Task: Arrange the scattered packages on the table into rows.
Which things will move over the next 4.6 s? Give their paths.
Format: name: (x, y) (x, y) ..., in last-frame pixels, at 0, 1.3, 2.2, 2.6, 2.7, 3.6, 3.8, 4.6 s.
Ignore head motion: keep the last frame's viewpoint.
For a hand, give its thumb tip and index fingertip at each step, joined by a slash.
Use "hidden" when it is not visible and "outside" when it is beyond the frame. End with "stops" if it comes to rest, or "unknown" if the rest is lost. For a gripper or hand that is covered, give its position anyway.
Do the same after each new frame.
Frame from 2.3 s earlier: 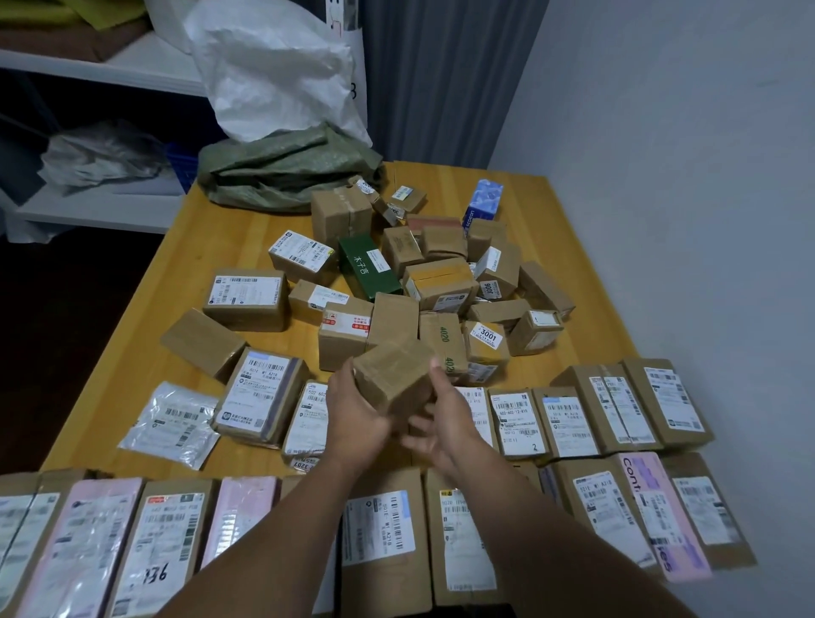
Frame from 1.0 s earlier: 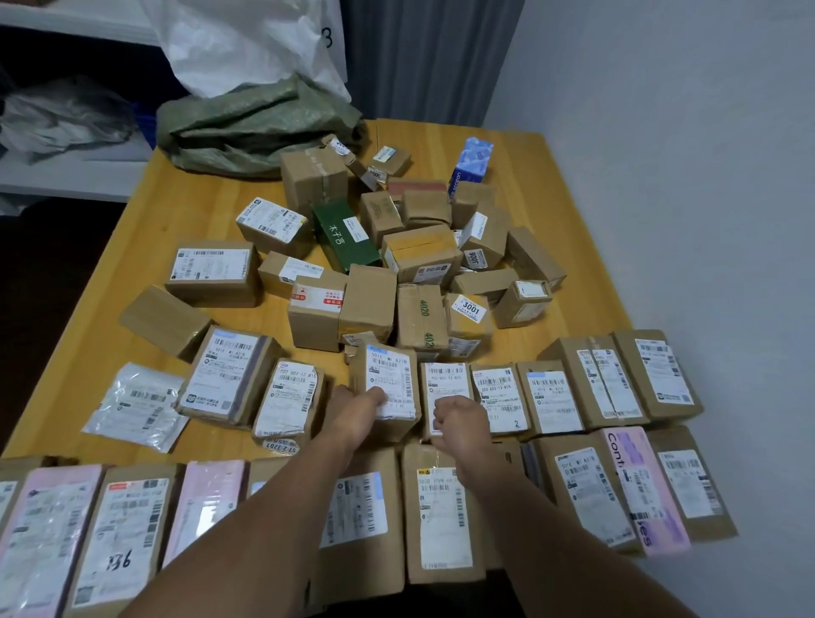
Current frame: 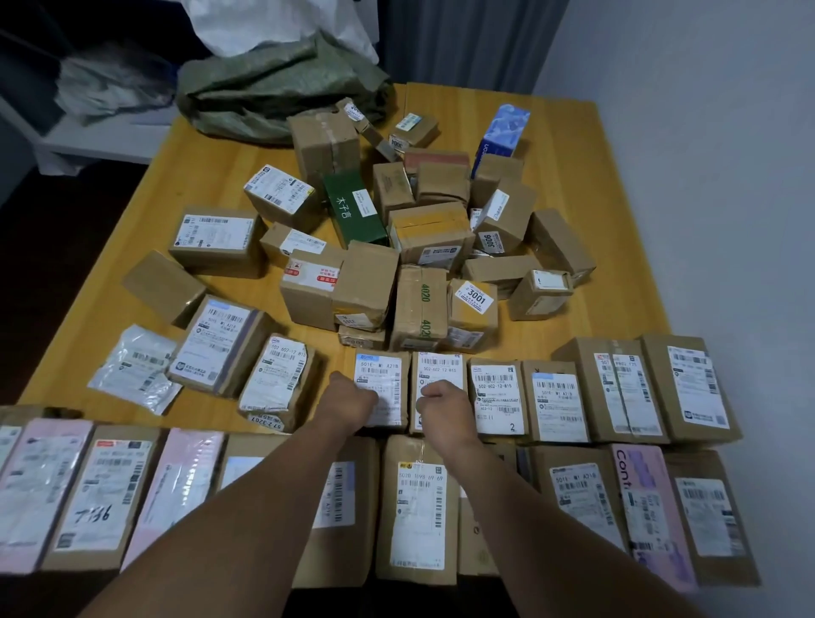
small brown box with wrinkled white label: (278, 380) (321, 378) stops
brown box with purple-edged label: (219, 344) (219, 344) (219, 344) (226, 340) (223, 340) (245, 378) stops
left hand: (373, 396)/(354, 385) (296, 399)/(288, 388) (246, 378)/(240, 370) (183, 355)/(174, 342) (179, 361)/(179, 351) (206, 398)/(216, 396) (215, 402)/(218, 399) (150, 380)/(148, 379)
right hand: (422, 403)/(415, 390) (308, 411)/(306, 406) (294, 389)/(283, 382) (227, 384)/(232, 369) (202, 381)/(211, 367) (249, 415)/(248, 413) (256, 414)/(256, 415) (195, 370)/(206, 367)

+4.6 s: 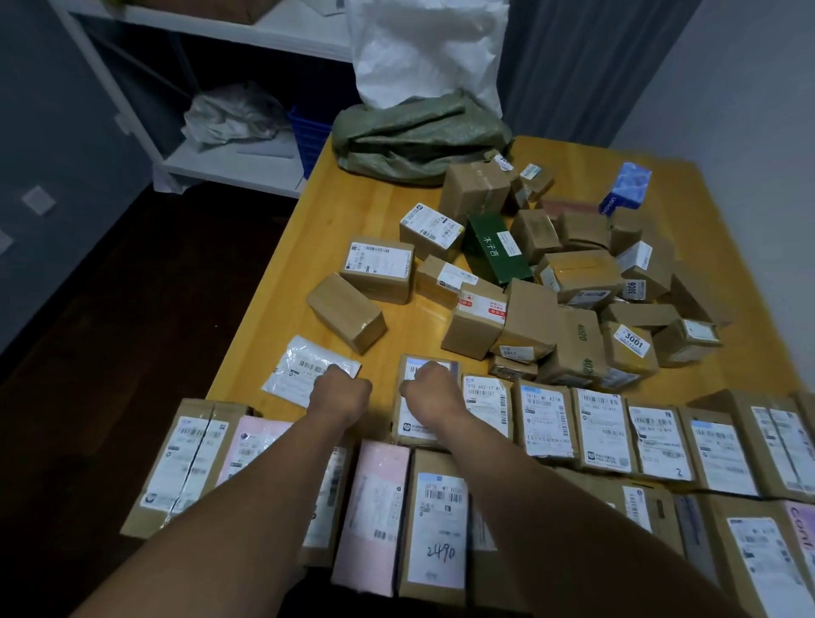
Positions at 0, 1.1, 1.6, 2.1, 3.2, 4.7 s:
oblong brown box with red-cornered label: (346, 312) (328, 275) (342, 298) (349, 318) (366, 393) (367, 394)
brown box with red-and-white sticker: (475, 321) (475, 321) (475, 321) (475, 321) (475, 321) (335, 285)
left hand: (358, 389)/(348, 388) (326, 326)/(329, 319) (310, 272)/(326, 287) (322, 315)/(333, 313) (356, 390)/(347, 385) (319, 265)/(344, 282)
right hand: (403, 384)/(411, 382) (323, 306)/(364, 274) (359, 332)/(371, 295) (371, 313)/(383, 332) (398, 362)/(388, 359) (356, 327)/(339, 289)

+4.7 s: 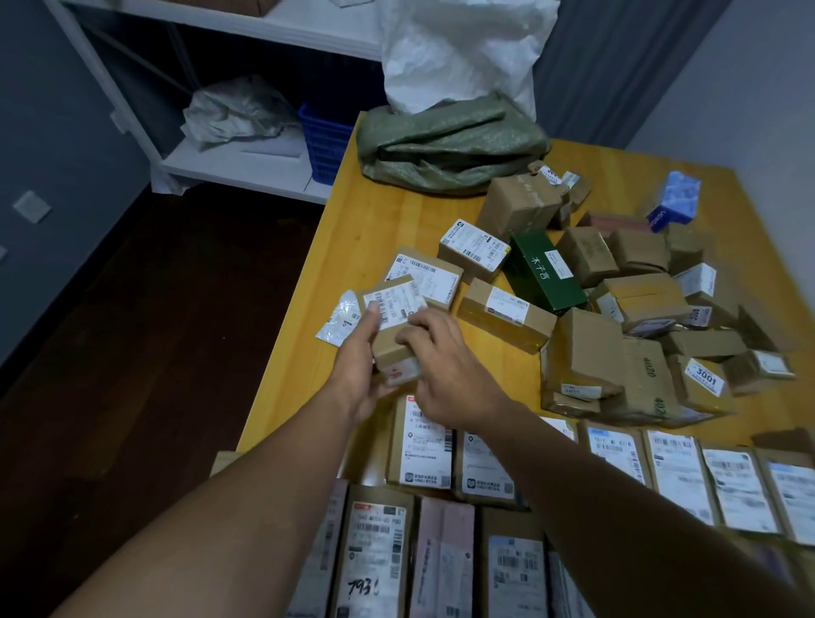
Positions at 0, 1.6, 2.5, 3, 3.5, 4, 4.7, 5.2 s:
brown box with red-and-white sticker: (396, 329) (364, 429) (373, 437) (361, 423) stops
long taped box with blue-and-white label: (506, 315) (506, 315) (506, 315) (506, 315) (498, 308) (486, 328) (447, 338) (360, 331)
left hand: (380, 308)/(405, 325) (347, 431)/(343, 424) (368, 387)/(350, 380) (377, 362)/(363, 355) (413, 342)/(405, 331) (399, 346)/(402, 334) (408, 316)/(420, 324) (326, 353)/(333, 348)
right hand: (422, 379)/(403, 336) (431, 403)/(418, 400) (478, 384)/(476, 379) (476, 370)/(480, 360) (507, 332)/(525, 295) (501, 348)/(516, 317) (473, 353)/(476, 313) (401, 333)/(392, 330)

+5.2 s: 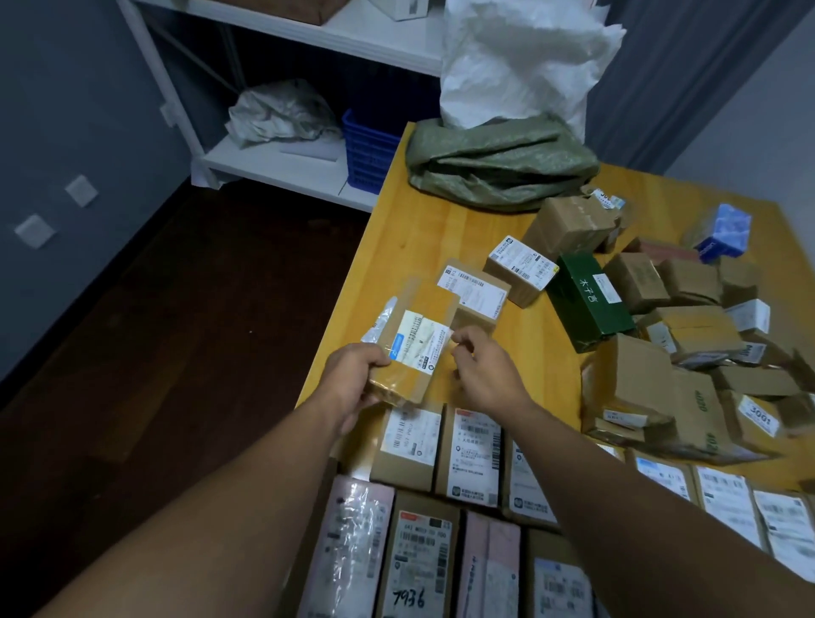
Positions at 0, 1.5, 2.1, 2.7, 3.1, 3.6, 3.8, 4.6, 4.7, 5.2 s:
long taped box with blue-and-white label: (414, 342) (336, 389) (325, 396) stops
brown box with red-logo label and end sticker: (633, 380) (633, 380) (633, 380) (633, 380) (633, 380) (633, 380) (618, 366) (567, 354) (563, 354) (527, 337)
left hand: (388, 362)/(393, 357) (301, 411)/(307, 397) (308, 421)/(291, 409) (315, 417)/(295, 415) (362, 349)/(338, 335) (502, 348)/(486, 336) (559, 361)/(532, 338) (597, 355)/(585, 352) (590, 352)/(578, 350) (520, 336)/(540, 345)
right hand: (461, 347)/(450, 344) (358, 408)/(352, 406) (339, 421)/(335, 416) (337, 420)/(333, 415) (407, 384)/(405, 378) (555, 374)/(558, 368) (632, 373)/(633, 375) (647, 384)/(631, 371) (638, 384)/(622, 369) (605, 357)/(599, 342)

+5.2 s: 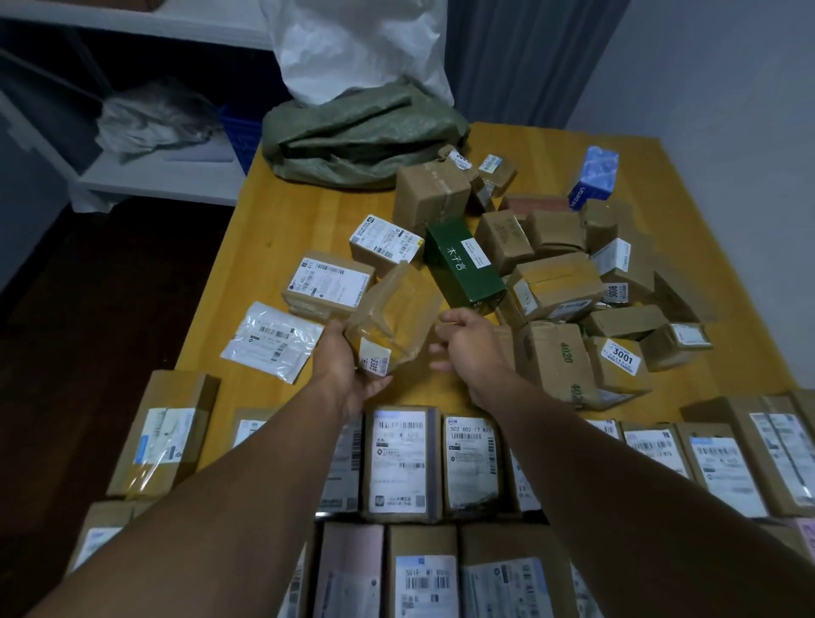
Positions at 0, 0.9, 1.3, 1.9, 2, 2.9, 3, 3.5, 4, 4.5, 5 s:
long taped box with blue-and-white label: (163, 433) (163, 433) (163, 433) (163, 433) (163, 433) (163, 433) (163, 433) (163, 433) (163, 433) (155, 432) (183, 431)
brown box with red-logo label and end sticker: (392, 319) (331, 350) (365, 345) (394, 355) (396, 355) hidden hidden hidden (359, 358) stops
small flat box with wraparound label: (502, 347) (502, 347) (502, 347) (490, 352) (488, 352) (343, 331) (316, 344) (250, 365) (194, 369) (185, 420) (199, 454)
left hand: (348, 323)/(378, 329) (278, 319)/(310, 342) (353, 328)/(364, 347) (388, 344)/(380, 358) (381, 347)/(372, 357) (285, 328)/(298, 332) (263, 322)/(286, 331) (155, 320)/(191, 331) (151, 387)/(168, 385) (114, 422)/(105, 415) (150, 458)/(141, 448)
right hand: (440, 329)/(438, 313) (342, 321)/(327, 349) (411, 340)/(416, 352) (461, 377)/(497, 348) (461, 375)/(499, 348) (325, 347)/(328, 332) (306, 349)/(296, 340) (245, 336)/(255, 334) (195, 322)/(238, 337) (145, 386)/(210, 356) (172, 417)/(221, 397)

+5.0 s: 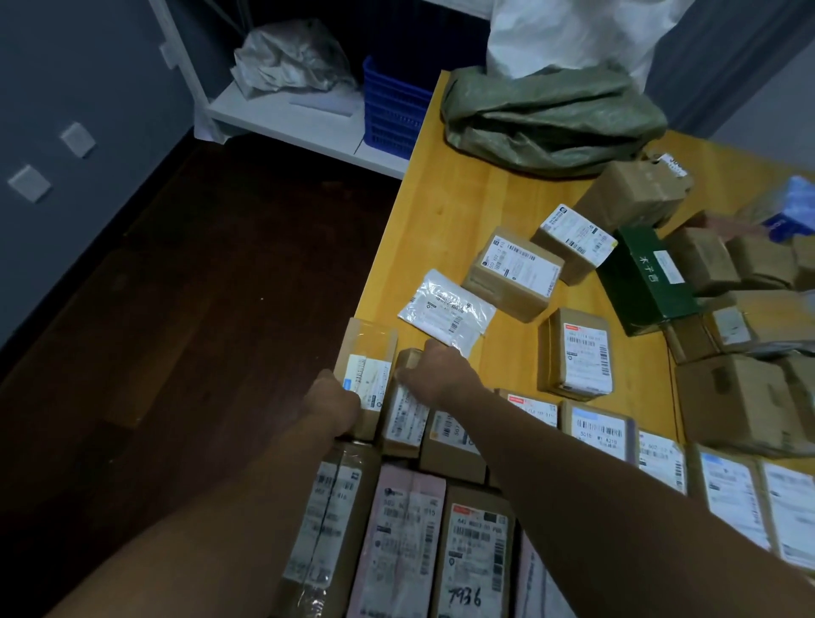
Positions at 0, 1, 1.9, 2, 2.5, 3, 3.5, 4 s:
long taped box with blue-and-white label: (364, 378) (366, 358) stops
brown box with red-logo label and end sticker: (578, 354) (578, 354) (586, 347) (592, 342) (585, 297) (420, 259) (394, 272) (391, 281)
small flat box with wraparound label: (407, 408) (410, 380) stops
white plastic mailer: (447, 312) (447, 312) (447, 305) (444, 306) (456, 314) (472, 318) (472, 318) (458, 313)
left hand: (347, 398)/(334, 387) (388, 344)/(374, 327) (465, 333)/(458, 324) (470, 338)/(459, 331) (484, 340)/(476, 334) (343, 301)/(343, 313) (361, 265)/(385, 298) (389, 291)/(371, 303)
right hand: (393, 368)/(424, 357) (495, 357)/(506, 352) (556, 357)/(615, 340) (562, 352)/(621, 338) (547, 304)/(611, 290) (393, 263)/(457, 255) (358, 279)/(430, 268) (442, 324)/(440, 325)

